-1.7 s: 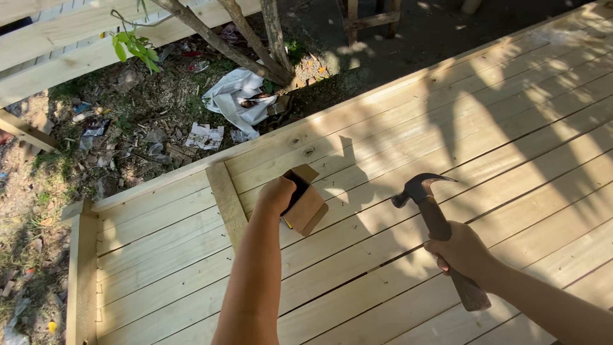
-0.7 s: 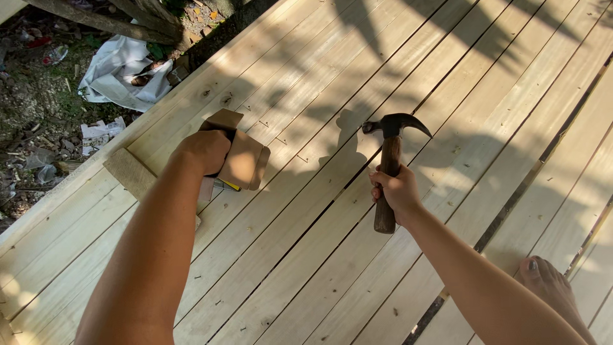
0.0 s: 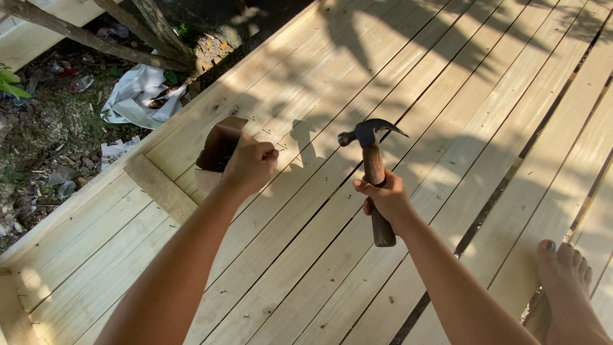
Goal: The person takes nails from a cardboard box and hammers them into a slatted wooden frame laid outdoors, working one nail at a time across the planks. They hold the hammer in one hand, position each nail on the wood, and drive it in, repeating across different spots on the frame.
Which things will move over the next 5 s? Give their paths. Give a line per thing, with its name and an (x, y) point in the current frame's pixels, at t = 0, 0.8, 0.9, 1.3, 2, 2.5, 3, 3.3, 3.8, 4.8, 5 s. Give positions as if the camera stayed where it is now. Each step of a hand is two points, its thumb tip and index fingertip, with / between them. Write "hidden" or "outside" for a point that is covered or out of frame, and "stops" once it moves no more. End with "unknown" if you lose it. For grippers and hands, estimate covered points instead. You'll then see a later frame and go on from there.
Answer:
claw hammer with wooden handle: (375, 176) (458, 217) (461, 229) (433, 252) (340, 242) (342, 251) (352, 257) (372, 246) (421, 254) (415, 267) (415, 269)
small metal nail: hidden hidden hidden hidden hidden hidden hidden hidden (337, 228) (349, 222) (360, 224)
left hand: (274, 158)/(271, 166) (394, 213)/(396, 225) (397, 221)/(394, 227) (355, 236)/(361, 221) (217, 213)/(219, 213) (164, 198)/(166, 201) (214, 163)/(213, 161) (305, 209)/(305, 207) (334, 225)/(336, 224) (348, 219)/(350, 218) (359, 222)/(358, 223)
right hand: (354, 181)/(364, 185) (405, 200)/(418, 195) (406, 209)/(418, 204) (392, 225)/(397, 227) (337, 240)/(351, 215) (255, 236)/(253, 218) (340, 246)/(369, 239) (365, 260)/(381, 252) (408, 242)/(409, 253) (399, 257)/(402, 266) (399, 258)/(402, 269)

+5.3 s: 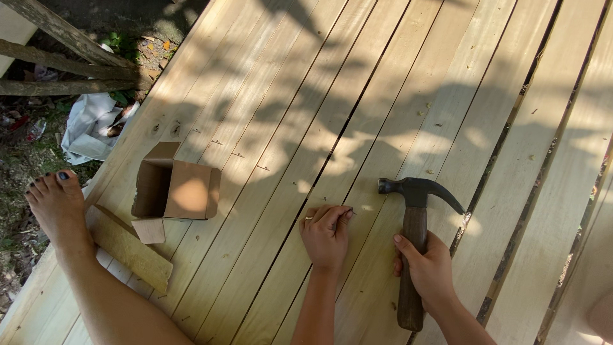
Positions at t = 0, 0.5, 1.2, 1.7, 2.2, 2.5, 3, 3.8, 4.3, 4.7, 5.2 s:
claw hammer with wooden handle: (414, 246) (414, 245) (413, 244) (410, 249) (418, 245) (406, 241) (396, 233) (283, 231) (297, 243) (351, 244) (391, 319)
left hand: (348, 210)/(349, 212) (352, 211)/(351, 212) (356, 212)/(355, 214) (358, 207)/(359, 206) (326, 214)/(321, 196) (338, 227)/(315, 204) (337, 218)/(314, 194) (199, 166)/(200, 160) (182, 162)/(182, 156) (230, 177)/(231, 177) (328, 247)/(326, 232)
right hand: (396, 235)/(402, 244) (397, 235)/(402, 243) (401, 232)/(403, 242) (398, 250)/(416, 238) (402, 243)/(420, 229) (391, 243)/(410, 235) (387, 231)/(407, 226) (274, 230)/(287, 233) (284, 228)/(298, 233) (336, 220)/(345, 226) (361, 279)/(374, 275)

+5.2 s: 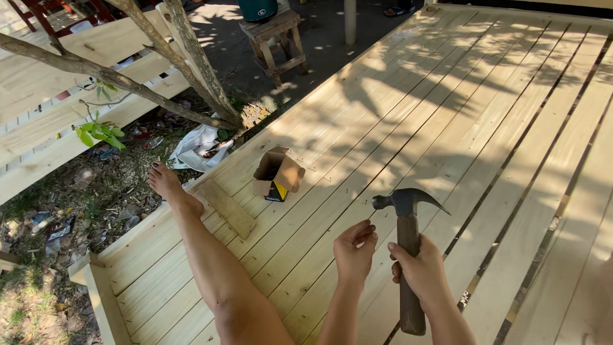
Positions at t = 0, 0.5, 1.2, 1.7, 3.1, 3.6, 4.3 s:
claw hammer with wooden handle: (409, 254) (477, 285) (455, 279) (455, 279) (453, 280) (527, 278) (440, 279)
small metal nail: (369, 228) (387, 235) (400, 258) (367, 257) (407, 259) (410, 257) (411, 251)
left hand: (370, 233)/(370, 226) (389, 233)/(388, 235) (398, 256)/(399, 257) (375, 250)/(376, 247) (406, 260)/(405, 260) (407, 258)/(406, 259) (410, 252)/(409, 253)
right hand: (391, 246)/(399, 249) (462, 273)/(469, 277) (438, 273)/(446, 274) (439, 271)/(446, 276) (438, 271)/(445, 273) (506, 269)/(514, 272) (432, 280)/(445, 276)

